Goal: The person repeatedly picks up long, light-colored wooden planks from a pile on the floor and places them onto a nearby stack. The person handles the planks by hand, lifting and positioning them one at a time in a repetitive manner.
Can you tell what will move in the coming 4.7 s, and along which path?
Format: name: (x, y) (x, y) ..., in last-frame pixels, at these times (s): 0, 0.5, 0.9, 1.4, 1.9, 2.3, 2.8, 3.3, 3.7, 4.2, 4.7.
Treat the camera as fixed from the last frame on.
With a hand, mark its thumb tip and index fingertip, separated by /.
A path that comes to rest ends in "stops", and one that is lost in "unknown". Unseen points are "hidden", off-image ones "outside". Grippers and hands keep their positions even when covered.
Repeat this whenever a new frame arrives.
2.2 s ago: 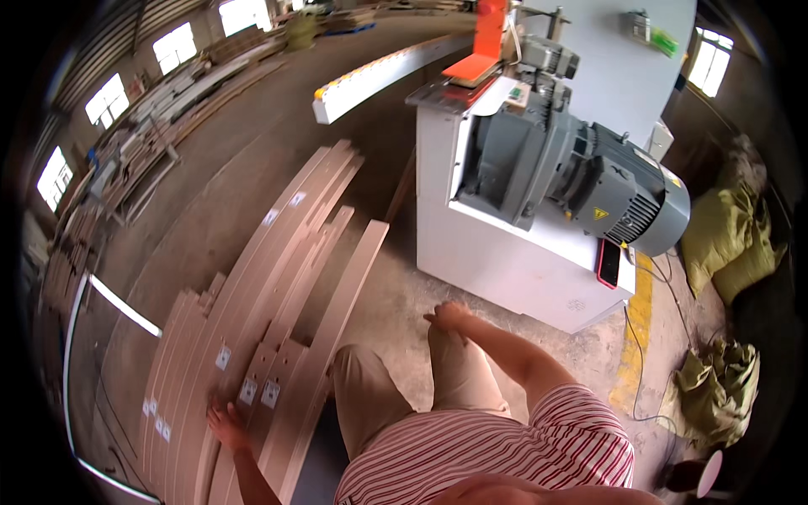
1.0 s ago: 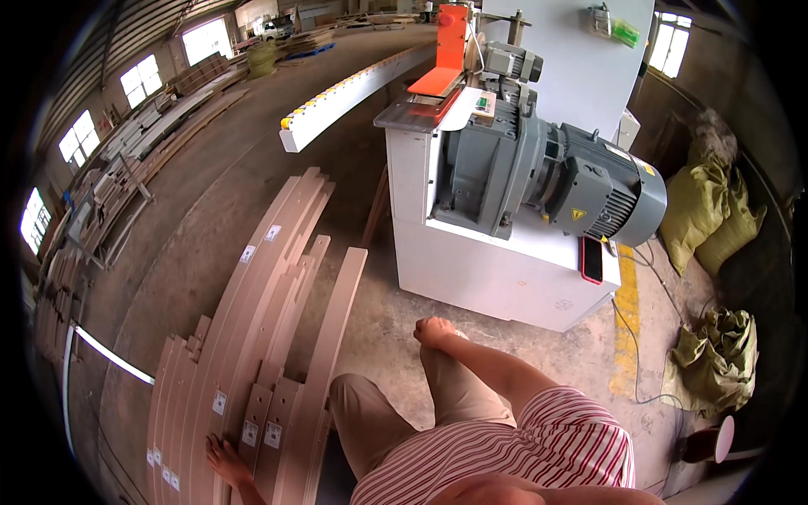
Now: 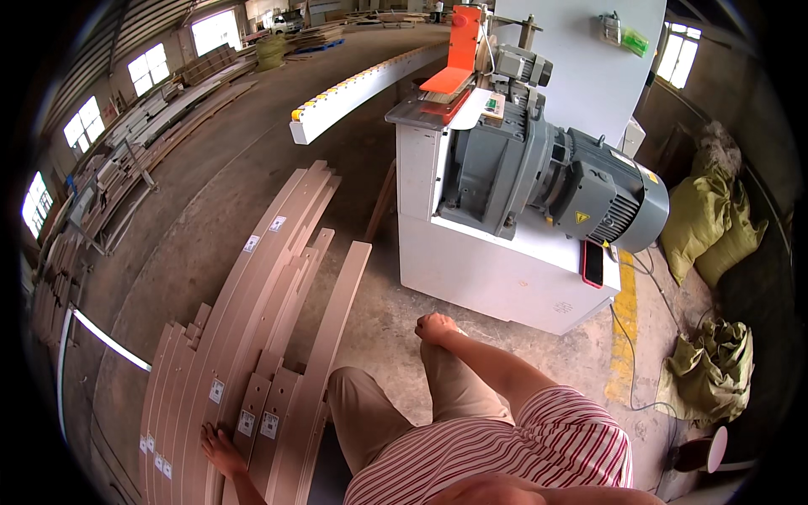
long light wooden plank with label: hidden hidden hidden (458, 97) (458, 97) (458, 97) (429, 129) (407, 180) (380, 217) (340, 246) (326, 266)
left hand: (218, 434)/(207, 426) (218, 433)/(207, 427) (218, 434)/(207, 426) (218, 434)/(207, 427) (218, 433)/(207, 425) (217, 433)/(206, 426) (218, 432)/(208, 426) (219, 430)/(207, 424) (279, 388)/(276, 373) (334, 341)/(330, 323) (334, 342)/(319, 314)

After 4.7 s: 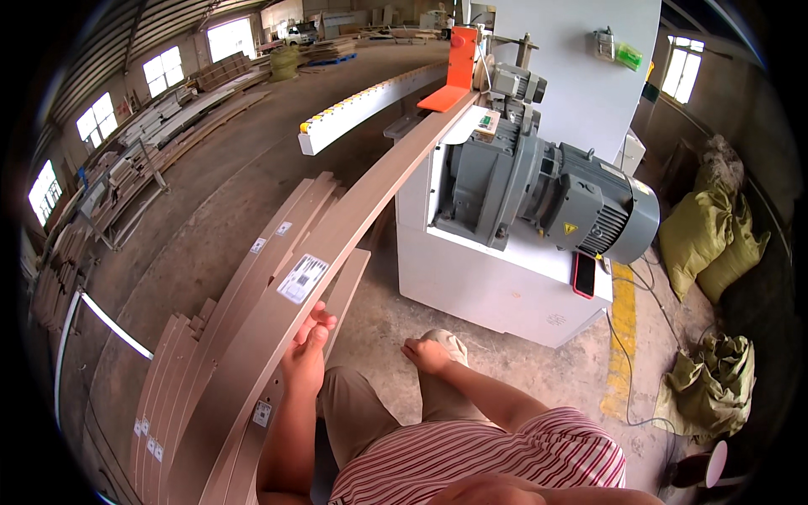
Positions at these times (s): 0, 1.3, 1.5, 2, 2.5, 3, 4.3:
long light wooden plank with label: (318, 256) (282, 398) (293, 439) (294, 435) (313, 359) stops
left hand: (323, 328)/(312, 302) outside outside outside (205, 467)/(212, 473) (217, 421)/(204, 413) (214, 422)/(205, 415)
right hand: (404, 350)/(411, 349) (299, 339)/(298, 344) (316, 378)/(317, 383) (310, 379)/(321, 394) (399, 335)/(404, 329) (413, 340)/(419, 338) (411, 337)/(416, 338)

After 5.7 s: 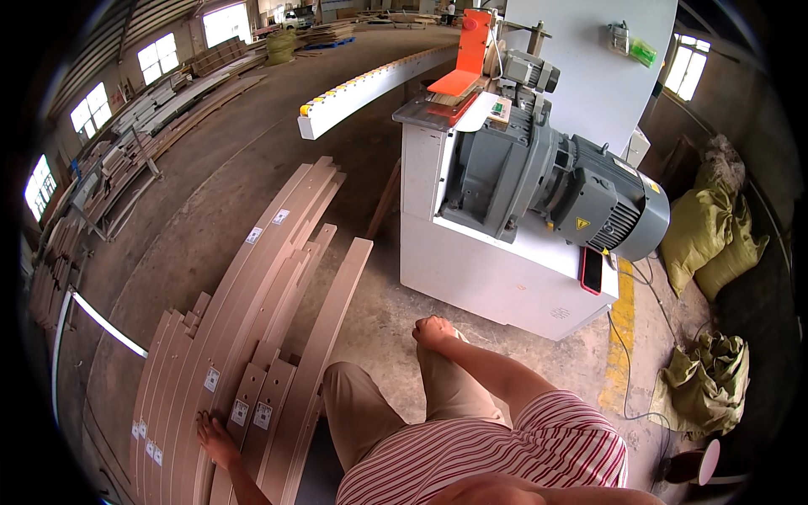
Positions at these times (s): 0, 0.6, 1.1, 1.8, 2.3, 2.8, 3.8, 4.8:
long light wooden plank with drilled holes: hidden (464, 95) (464, 95) (464, 95) (404, 158) (364, 206) (318, 265) (238, 349)
left hand: (213, 422)/(203, 414) (213, 422)/(203, 415) (213, 422)/(203, 415) (214, 421)/(203, 414) (215, 421)/(204, 413) (271, 381)/(263, 365) (314, 366)/(293, 315) outside
right hand: (416, 331)/(420, 331) (416, 331)/(420, 331) (417, 331)/(420, 331) (444, 170)/(433, 185) (423, 150)/(411, 165) (377, 200)/(372, 238) (393, 215)/(371, 258) (358, 201)/(340, 210)

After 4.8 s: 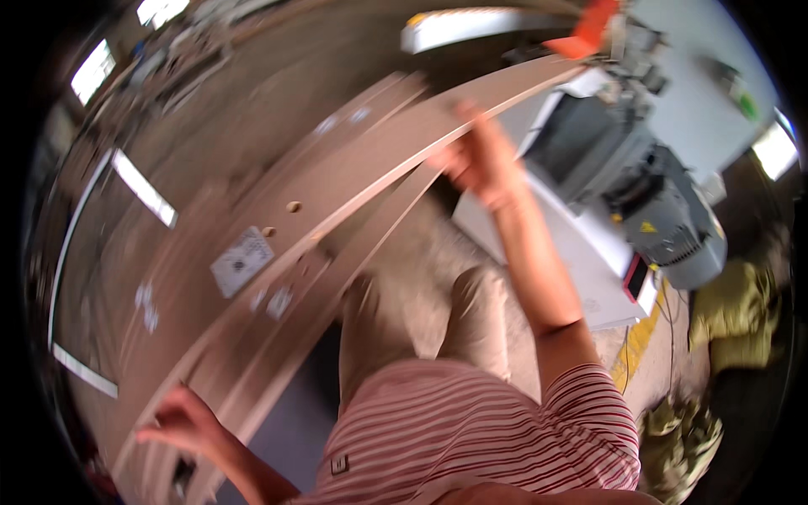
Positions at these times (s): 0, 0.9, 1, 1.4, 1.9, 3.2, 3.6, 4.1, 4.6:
long light wooden plank with drilled holes: (316, 196) (301, 332) (300, 333) (354, 258) stops
left hand: (143, 440)/(137, 396) (208, 453)/(226, 463) (207, 450)/(224, 462) (186, 426)/(172, 436) (220, 317)/(206, 307) (224, 319)/(224, 327) stops
right hand: (464, 111)/(439, 116) (341, 286)/(346, 298) (340, 285)/(344, 297) (408, 266)/(411, 267) (458, 275)/(463, 272) (453, 273)/(459, 272) (454, 272)/(460, 270) stops

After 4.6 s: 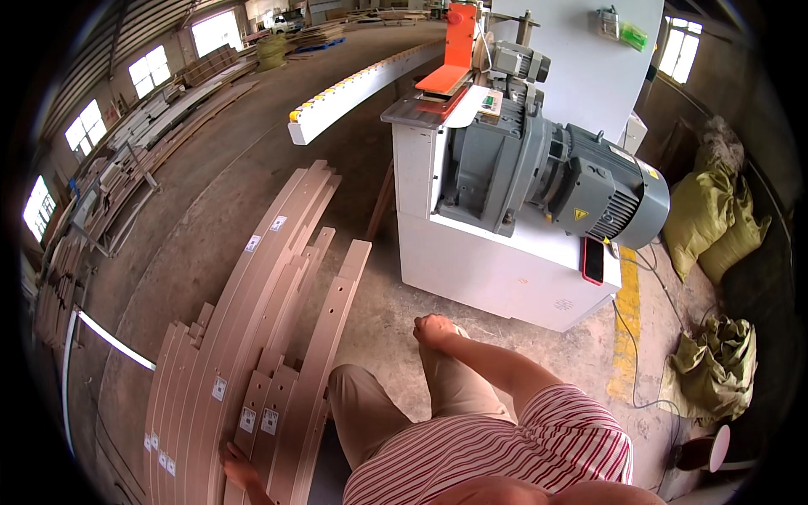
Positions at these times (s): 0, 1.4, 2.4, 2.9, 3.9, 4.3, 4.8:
long light wooden plank with drilled holes: hidden (451, 94) (417, 129) (387, 168) (325, 249) (313, 269) (300, 281)
left hand: (228, 444)/(232, 452) (229, 444)/(233, 451) (231, 443)/(233, 448) (263, 419)/(256, 410) (265, 399)/(236, 342) (231, 452)/(195, 432) (251, 450)/(233, 405)
right hand: (418, 330)/(421, 328) (420, 329)/(421, 328) (426, 127)/(414, 148) (398, 165)/(398, 192) (331, 261)/(336, 317) (404, 182)/(376, 226) (388, 182)/(371, 203)

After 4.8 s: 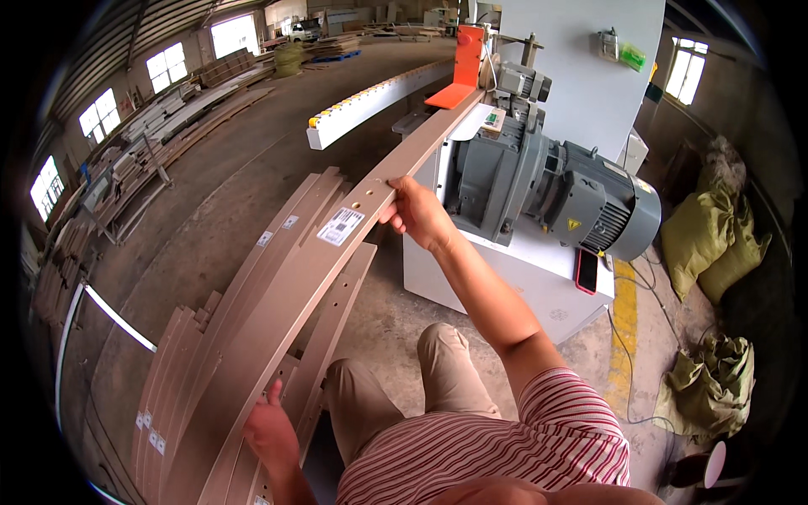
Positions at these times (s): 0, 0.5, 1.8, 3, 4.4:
long light wooden plank with drilled holes: (312, 265) (266, 294) (303, 426) (297, 422) (297, 422)
left hand: (249, 410)/(238, 370) outside/(142, 461) outside (229, 413)/(222, 412) (231, 411)/(232, 418)
right hand: (398, 182)/(382, 200) (386, 168)/(368, 184) (341, 321)/(338, 343) (574, 382)/(558, 314) (408, 334)/(417, 334)

